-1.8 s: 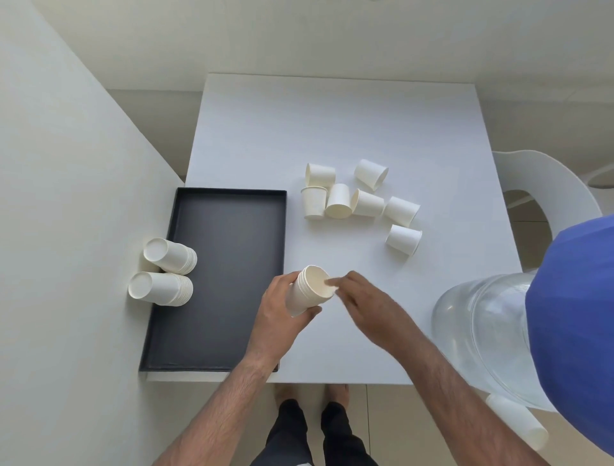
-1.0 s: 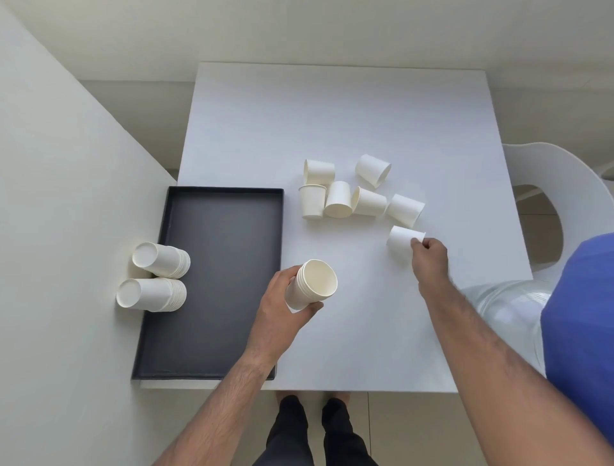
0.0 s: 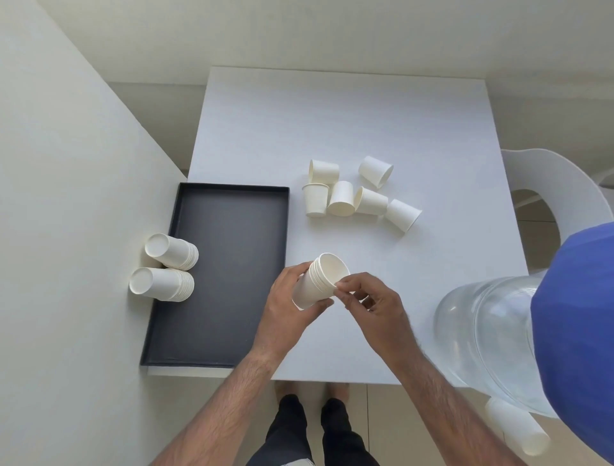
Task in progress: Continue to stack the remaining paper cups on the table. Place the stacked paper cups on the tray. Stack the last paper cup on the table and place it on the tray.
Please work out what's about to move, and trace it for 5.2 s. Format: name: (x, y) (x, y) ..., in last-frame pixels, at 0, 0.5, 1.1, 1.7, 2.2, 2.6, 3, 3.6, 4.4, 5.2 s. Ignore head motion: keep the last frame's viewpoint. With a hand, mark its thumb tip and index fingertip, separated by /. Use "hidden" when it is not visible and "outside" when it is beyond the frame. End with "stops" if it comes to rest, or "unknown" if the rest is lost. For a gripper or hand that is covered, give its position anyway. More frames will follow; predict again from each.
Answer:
stack of white paper cups: (318, 282) (247, 255) (139, 236) (164, 248) (176, 251) (161, 246) stops
white paper cup: (316, 199) (316, 199) (316, 199) (316, 199) (316, 199) (316, 199) (316, 199) (315, 195) (306, 269) (305, 285)
white paper cup: (402, 215) (402, 215) (402, 215) (402, 215) (402, 215) (402, 215) (402, 215) (407, 213) (341, 238) (313, 270)
left hand: (330, 299)/(312, 263) (257, 268)/(235, 245) (147, 256)/(126, 226) (148, 252)/(154, 230) (157, 251)/(165, 235) (240, 260)/(233, 241) (326, 226)/(314, 212) (323, 208)/(301, 197) (311, 289)/(293, 255) (309, 303)/(293, 269)
right hand: (340, 292)/(342, 291) (341, 293)/(340, 273) (338, 306)/(333, 290) (363, 319)/(356, 305) (368, 300)/(364, 289) (405, 237)/(419, 243) (409, 219)/(417, 231) (416, 224)/(415, 228) (357, 249)/(358, 247) (341, 218)/(339, 207)

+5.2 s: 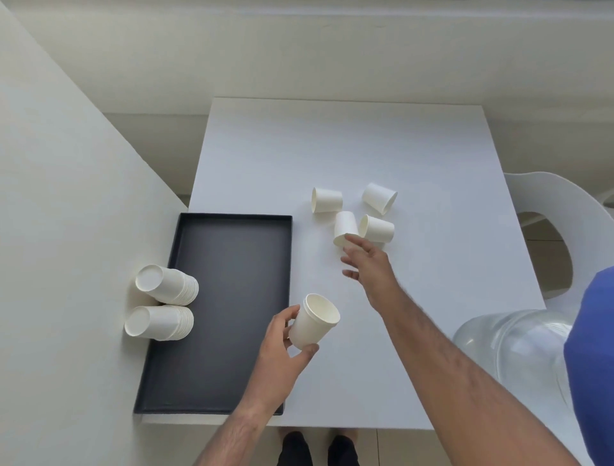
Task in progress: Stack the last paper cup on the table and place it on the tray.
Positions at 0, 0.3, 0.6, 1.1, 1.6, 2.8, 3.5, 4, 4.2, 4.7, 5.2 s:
white paper cup: (312, 323) (303, 311) (292, 310) (304, 314) (307, 307) (305, 294) (297, 295) (281, 300) (282, 299) (279, 293) (293, 295)
white paper cup: (345, 227) (345, 224) (323, 252) (317, 300) hidden hidden hidden hidden hidden hidden hidden
white paper cup: (377, 229) (377, 229) (377, 229) (377, 229) (374, 231) (318, 276) hidden hidden hidden hidden hidden
white paper cup: (327, 200) (327, 200) (327, 200) (327, 200) (327, 200) (327, 200) (327, 200) (327, 193) (315, 199) (306, 259) (310, 280)
left hand: (316, 343)/(299, 306) (306, 334)/(289, 298) (296, 331)/(278, 297) (307, 338)/(296, 299) (309, 329)/(293, 292) (310, 316)/(293, 282) (301, 312)/(282, 285) (287, 318)/(267, 292) (287, 318)/(267, 291) (286, 311)/(265, 280) (297, 317)/(281, 284)
right hand: (347, 249)/(345, 237) (342, 237)/(342, 229) (335, 259)/(331, 253) (326, 313)/(326, 313) (368, 242)/(363, 225) (327, 287)/(330, 297) (327, 220)/(318, 198) (331, 207)/(329, 200) (330, 202)/(331, 205) (331, 260)/(328, 267) (327, 277)/(326, 283)

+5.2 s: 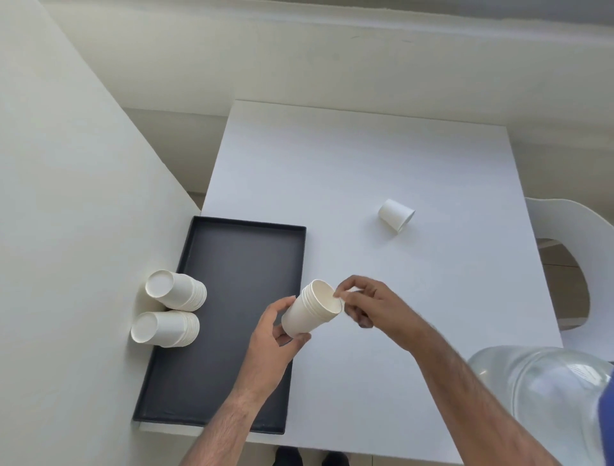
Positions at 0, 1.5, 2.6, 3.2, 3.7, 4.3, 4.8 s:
white paper cup: (306, 312) (325, 327) (268, 417) (173, 397) (164, 383) stops
white paper cup: (396, 215) (367, 274) (298, 402) hidden hidden hidden hidden
left hand: (308, 336)/(295, 300) (330, 355)/(311, 321) (263, 447)/(247, 407) (170, 422)/(154, 392) (145, 390)/(148, 375) (131, 389)/(138, 377) (229, 432)/(230, 399)
right hand: (343, 296)/(341, 302) (389, 287)/(402, 269) (313, 427)/(300, 394) (319, 421)/(312, 391) outside/(406, 435) outside outside

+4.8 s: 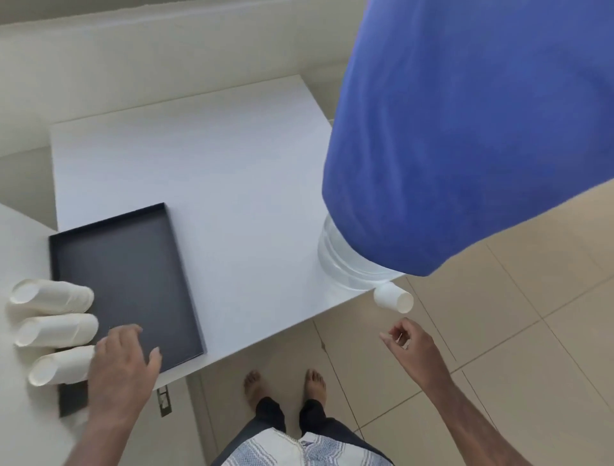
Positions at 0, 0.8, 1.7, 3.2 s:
white paper cup: (393, 298) (391, 296) (281, 322) (53, 367)
left hand: (148, 367)/(134, 342) (279, 324)/(266, 290) (270, 344)/(262, 311) (42, 400)/(36, 370)
right hand: (381, 337)/(395, 340) (394, 309)/(401, 287) (267, 350)/(266, 315) (277, 361)/(273, 341)

